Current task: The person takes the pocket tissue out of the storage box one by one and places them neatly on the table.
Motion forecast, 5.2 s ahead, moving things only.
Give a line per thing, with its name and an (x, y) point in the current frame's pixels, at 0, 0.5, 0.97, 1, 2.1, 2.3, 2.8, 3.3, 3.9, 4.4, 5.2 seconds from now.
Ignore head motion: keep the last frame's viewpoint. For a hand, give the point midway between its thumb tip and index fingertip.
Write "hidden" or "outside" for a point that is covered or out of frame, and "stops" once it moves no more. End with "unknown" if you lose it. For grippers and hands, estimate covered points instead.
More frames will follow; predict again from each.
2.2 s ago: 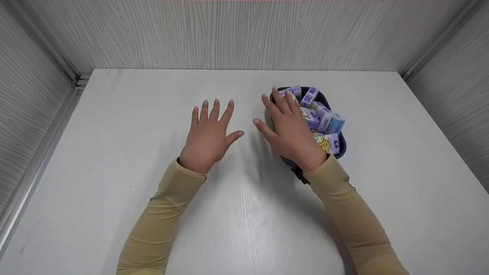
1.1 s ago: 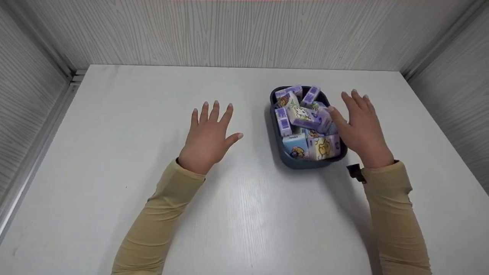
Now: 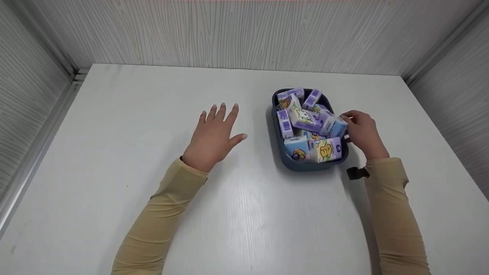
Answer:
purple tissue pack with purple-haired cartoon: (285, 124) (285, 124) (285, 124) (285, 124) (285, 125) (282, 126) (277, 131) (269, 133) hidden hidden hidden
left hand: (238, 119) (252, 121) (280, 125) (281, 124) (280, 119) (278, 119) (278, 129) (269, 132) (244, 138) (226, 124) (192, 105)

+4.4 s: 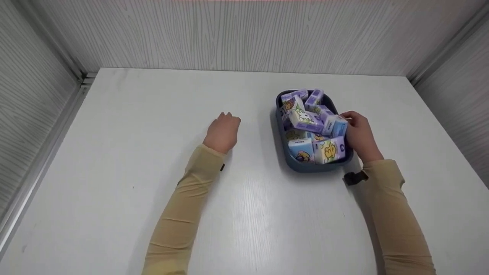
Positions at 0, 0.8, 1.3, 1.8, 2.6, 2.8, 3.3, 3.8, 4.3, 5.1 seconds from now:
blue cartoon tissue pack: (302, 150) (302, 150) (302, 150) (302, 150) (304, 150) (304, 150) (307, 150) (309, 149) (301, 141) (258, 121)
left hand: (230, 125) (197, 107) (205, 107) (262, 118) (298, 144) (297, 144) (302, 145) (306, 143) (296, 135) (251, 117)

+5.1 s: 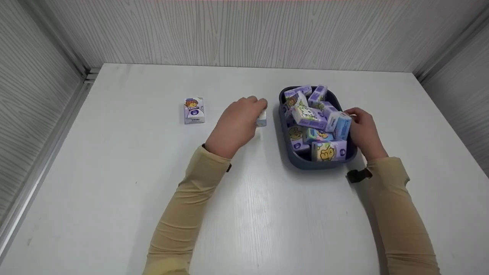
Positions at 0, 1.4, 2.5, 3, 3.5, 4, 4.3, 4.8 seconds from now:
blue cartoon tissue pack: (261, 118) hidden (216, 108) (210, 108) stops
left hand: (254, 113) (237, 130) (216, 112) (209, 111) (230, 108) (280, 108) (294, 113) (298, 117)

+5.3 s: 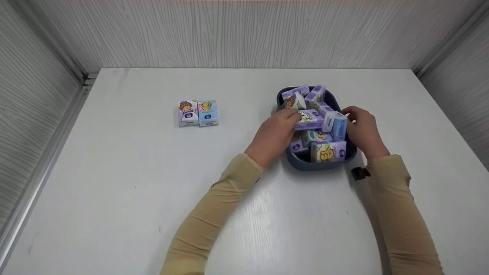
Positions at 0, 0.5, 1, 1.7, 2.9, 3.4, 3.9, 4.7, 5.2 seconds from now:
purple tissue pack with white cartoon animal: (307, 119) (307, 120) (306, 120) (303, 113) (244, 113) (231, 108) (225, 108) (227, 112) (227, 112)
left hand: (294, 119) (294, 120) (294, 121) (288, 110) (245, 118) (235, 114) (233, 114) (297, 120) (316, 147)

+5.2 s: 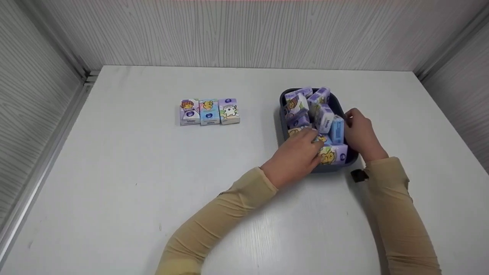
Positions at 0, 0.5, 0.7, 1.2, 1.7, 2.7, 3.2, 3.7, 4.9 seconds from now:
purple tissue pack with yellow cartoon: (331, 154) (336, 157) (335, 157) (329, 153) (321, 140) hidden hidden (255, 116) (246, 108)
left hand: (317, 147) (321, 155) (322, 155) (325, 146) (318, 131) (272, 116) (273, 132) (263, 124) (252, 119)

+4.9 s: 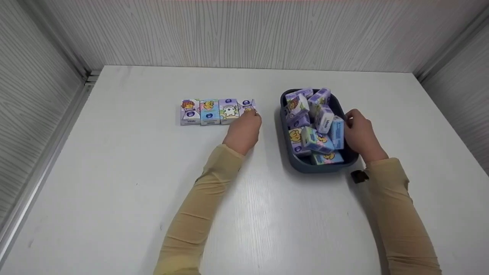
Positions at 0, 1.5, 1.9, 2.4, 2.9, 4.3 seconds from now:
blue tissue pack with yellow cartoon: (318, 141) (318, 144) (319, 145) (319, 145) (318, 141) (305, 114)
left hand: (252, 120) (308, 143) (308, 145) (308, 145) (309, 140) (295, 116)

